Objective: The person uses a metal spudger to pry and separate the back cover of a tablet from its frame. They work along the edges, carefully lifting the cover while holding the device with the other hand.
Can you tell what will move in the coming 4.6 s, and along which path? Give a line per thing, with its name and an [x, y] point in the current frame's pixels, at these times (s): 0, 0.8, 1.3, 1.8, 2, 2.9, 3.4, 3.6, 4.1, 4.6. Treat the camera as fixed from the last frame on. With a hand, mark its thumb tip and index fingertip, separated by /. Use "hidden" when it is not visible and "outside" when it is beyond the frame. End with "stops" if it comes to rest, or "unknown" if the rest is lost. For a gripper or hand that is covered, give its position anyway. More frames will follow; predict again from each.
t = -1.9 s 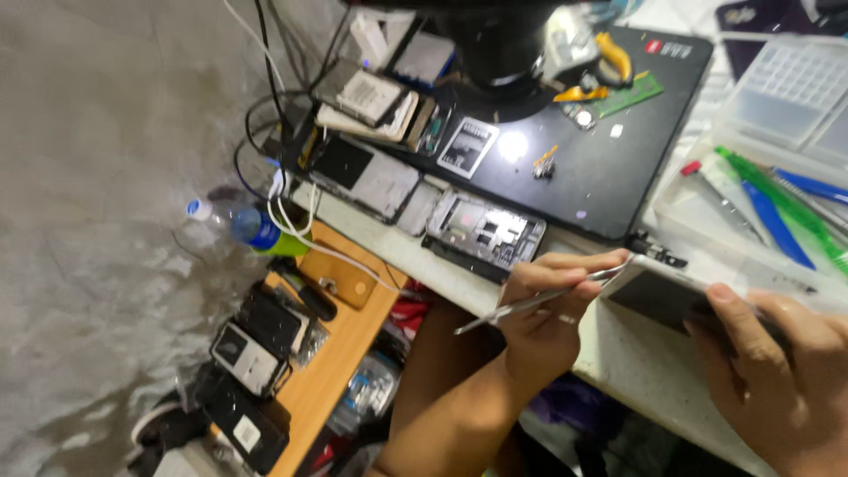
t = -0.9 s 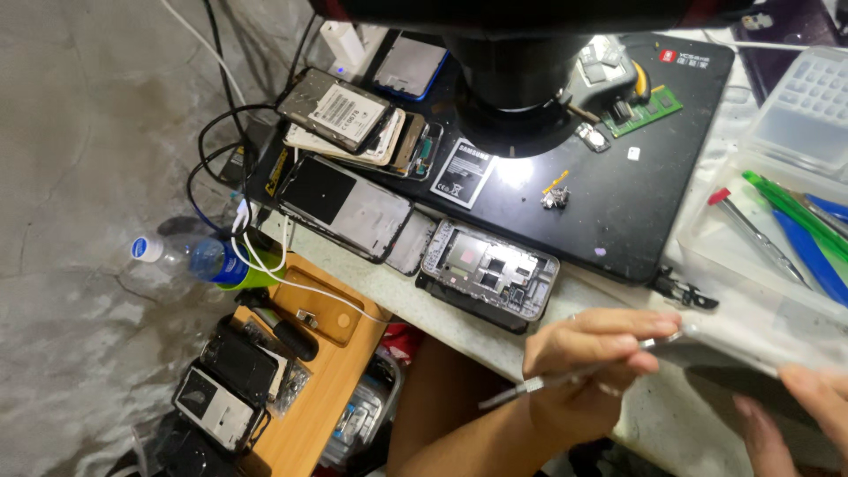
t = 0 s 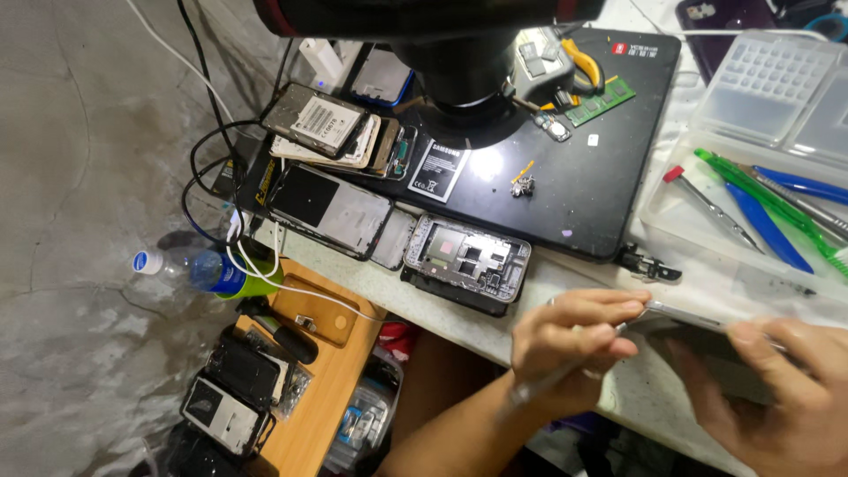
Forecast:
silver tablet with black screen: [713, 338] [715, 349] [710, 338] [833, 379] outside [836, 309] outside [817, 330] [781, 335] outside
metal spudger: [567, 367] [572, 380] [615, 402] [666, 447] [687, 442] [607, 375] [617, 402] [588, 413] outside hidden
left hand: [633, 347]/[610, 329] [640, 361]/[606, 346] [667, 344]/[695, 324] [678, 357]/[721, 328] [687, 363]/[719, 334] [648, 323]/[669, 304] [684, 321]/[703, 287] [665, 337]/[663, 267] outside outside
right hand: [694, 353]/[744, 329] [667, 345]/[724, 341] [692, 351]/[730, 334] [835, 387]/outside outside outside outside outside outside outside

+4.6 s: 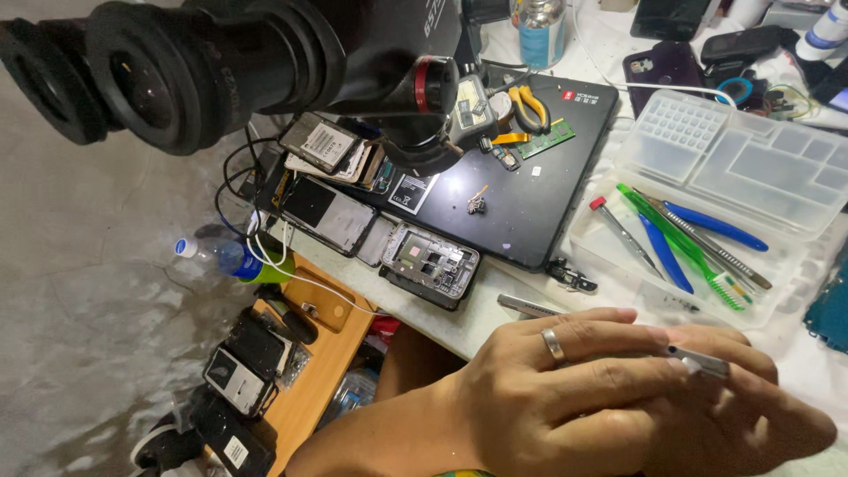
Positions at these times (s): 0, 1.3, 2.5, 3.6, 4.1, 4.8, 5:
silver tablet with black screen: [676, 354] [596, 337] [717, 386] [645, 357] stops
metal spudger: hidden hidden [610, 458] [537, 468] [543, 431] [517, 422] [510, 420]
left hand: [642, 437]/[629, 416] [671, 384]/[706, 388] [648, 434]/[671, 422] [597, 409]/[604, 398] [584, 409]/[614, 387] [586, 386]/[603, 373] [609, 423]/[568, 410]
right hand: [684, 365]/[739, 378] [679, 375]/[745, 380] [620, 365]/[701, 415] [650, 381]/[691, 364] [654, 365]/[711, 376] [620, 378]/[676, 366] [646, 384]/[699, 376]

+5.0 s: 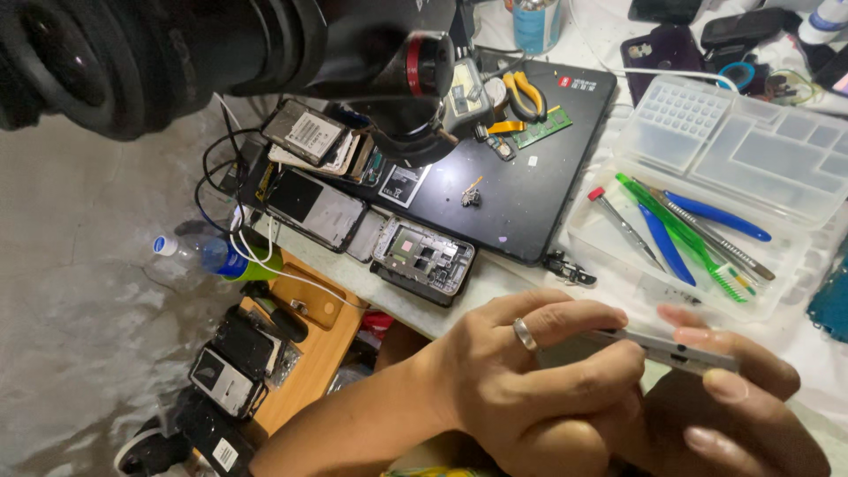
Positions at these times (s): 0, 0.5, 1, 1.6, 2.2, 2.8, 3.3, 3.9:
silver tablet with black screen: [649, 347] [684, 349] [662, 342] [664, 340] [653, 325] [642, 333] [655, 334] [646, 324]
metal spudger: [512, 426] [493, 419] [456, 473] [418, 426] [383, 383] [430, 433] [455, 326] [477, 465]
left hand: [619, 426]/[574, 413] [584, 383]/[610, 365] [533, 390]/[531, 375] [570, 376]/[545, 390] [484, 349]/[465, 335] [488, 376]/[502, 354] [467, 358]/[505, 338] [516, 339]/[517, 347]
right hand: [650, 377]/[705, 368] [709, 382]/[724, 407] [729, 399]/[732, 362] [706, 380]/[729, 352] [703, 365]/[729, 340] [687, 359]/[712, 336] [684, 357]/[710, 335] [681, 352]/[707, 332]

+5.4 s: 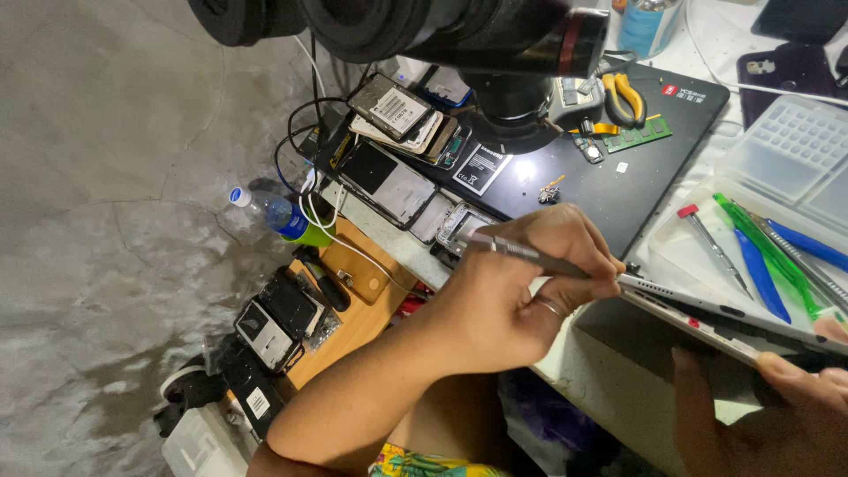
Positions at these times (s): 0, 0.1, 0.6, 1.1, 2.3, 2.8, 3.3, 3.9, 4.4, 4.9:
silver tablet with black screen: [726, 338] [727, 333] [736, 333] [729, 343] [798, 344] [801, 343] [801, 357] [828, 368] [802, 386] [810, 374]
metal spudger: [537, 257] [525, 310] [602, 419] [560, 238] [627, 314] [678, 292] [672, 289] [584, 434] [617, 458] outside
left hand: [584, 282]/[597, 279] [581, 299]/[612, 291] [640, 317]/[635, 308] [601, 281]/[602, 282] [728, 320]/[714, 301] [791, 298]/[772, 287] [779, 315]/[757, 302] [693, 386]/[728, 368] [682, 387]/[683, 386] [705, 383]/[707, 389]
right hand: [735, 381]/[769, 370] [735, 380]/[768, 369] [730, 376]/[760, 366] [743, 381]/[776, 373] [842, 380]/outside [842, 378]/outside [831, 383]/outside [829, 394]/outside [813, 403]/[832, 400] [796, 404]/[813, 404]

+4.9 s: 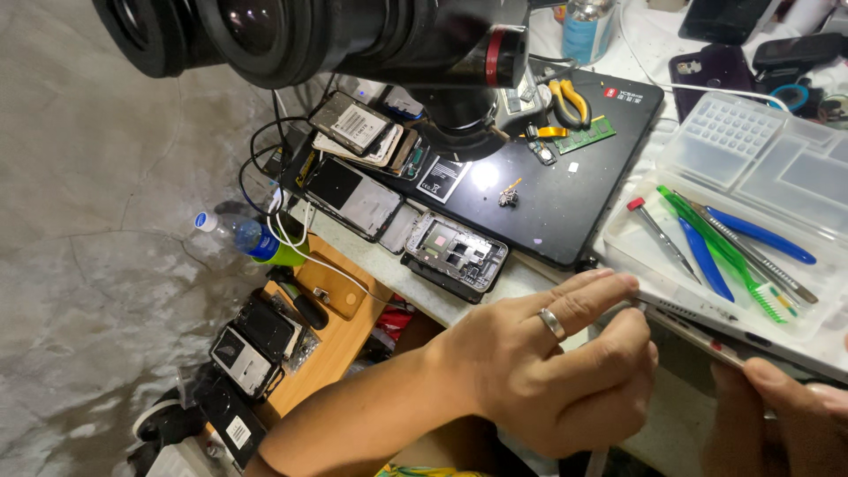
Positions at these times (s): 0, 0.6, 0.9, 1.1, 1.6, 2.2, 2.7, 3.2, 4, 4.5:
silver tablet with black screen: [742, 344] [747, 339] [750, 326] [750, 335] [743, 338] [748, 338] [739, 338] [735, 318] [703, 260] [715, 249]
metal spudger: [599, 457] [685, 337] [641, 423] [718, 344] [775, 227] [613, 427] [579, 255] [589, 317] [523, 284] [555, 257]
left hand: [634, 357]/[635, 362] [665, 303]/[682, 305] [668, 314]/[679, 328] [674, 302]/[696, 291] [678, 284]/[692, 264] [660, 342]/[645, 340] [637, 291]/[637, 282] [608, 318]/[610, 293] [584, 287]/[569, 274] [620, 273]/[605, 269]
right hand: [746, 377]/[760, 375] [746, 376]/[757, 375] [748, 378]/[758, 379] [749, 380]/[760, 381] [751, 380]/[759, 380] [756, 382]/[763, 376] [763, 370]/[771, 358] [827, 322]/[834, 300] [774, 260]/[776, 255] [810, 275]/[798, 264]

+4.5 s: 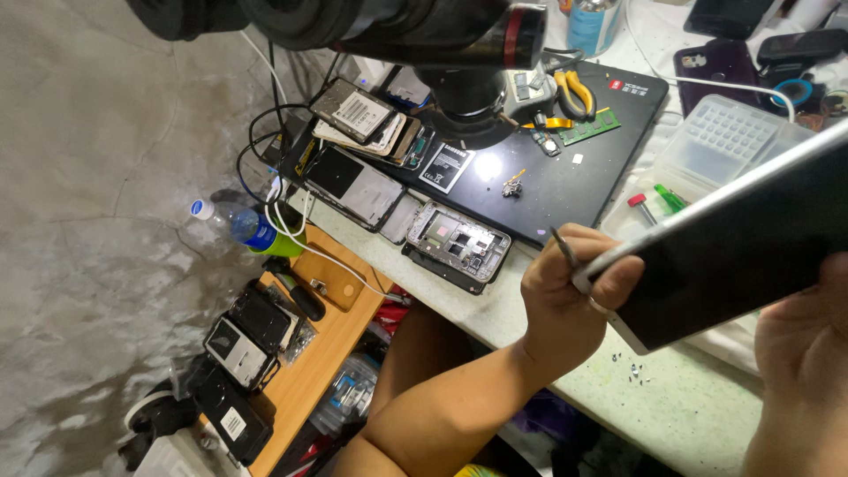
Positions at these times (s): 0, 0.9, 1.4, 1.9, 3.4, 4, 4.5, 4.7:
silver tablet with black screen: [729, 245] [765, 298] [777, 288] [769, 280] [797, 342] [832, 365] stops
metal spudger: [566, 252] [663, 307] [658, 308] [626, 270] [617, 291] [611, 310] stops
left hand: [634, 269]/[617, 265] [688, 339]/[689, 326] [692, 341]/[692, 332] [667, 321]/[651, 330] [610, 305]/[619, 275] [568, 299]/[593, 289] stops
right hand: [822, 272]/[810, 260] [842, 274]/[825, 264] [845, 275]/[844, 258] [826, 271]/[846, 279] outside/[846, 266] outside outside outside

